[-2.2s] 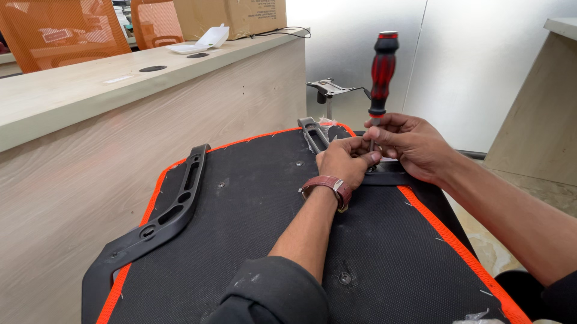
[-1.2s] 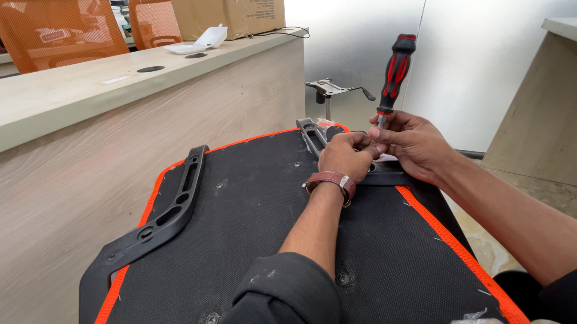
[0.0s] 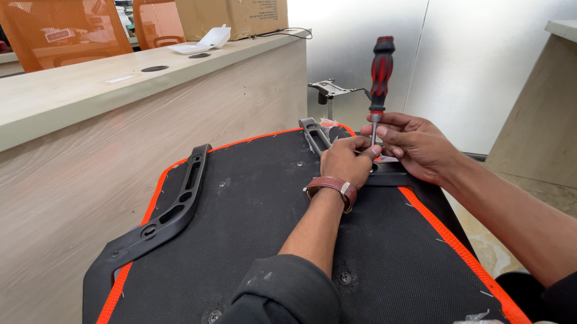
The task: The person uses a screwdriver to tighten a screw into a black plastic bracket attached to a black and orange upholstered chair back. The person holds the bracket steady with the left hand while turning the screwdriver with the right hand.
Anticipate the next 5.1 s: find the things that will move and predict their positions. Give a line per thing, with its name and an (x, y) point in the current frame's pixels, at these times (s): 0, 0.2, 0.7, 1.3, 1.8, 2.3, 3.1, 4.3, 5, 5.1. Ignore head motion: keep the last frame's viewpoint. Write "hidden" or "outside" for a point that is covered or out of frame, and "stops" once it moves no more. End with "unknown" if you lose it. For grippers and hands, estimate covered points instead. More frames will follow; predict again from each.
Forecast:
red and black screwdriver: (379, 95) (389, 94) (391, 96) (384, 93) (384, 93) (380, 94) (376, 96) (389, 96) (384, 97) (389, 97)

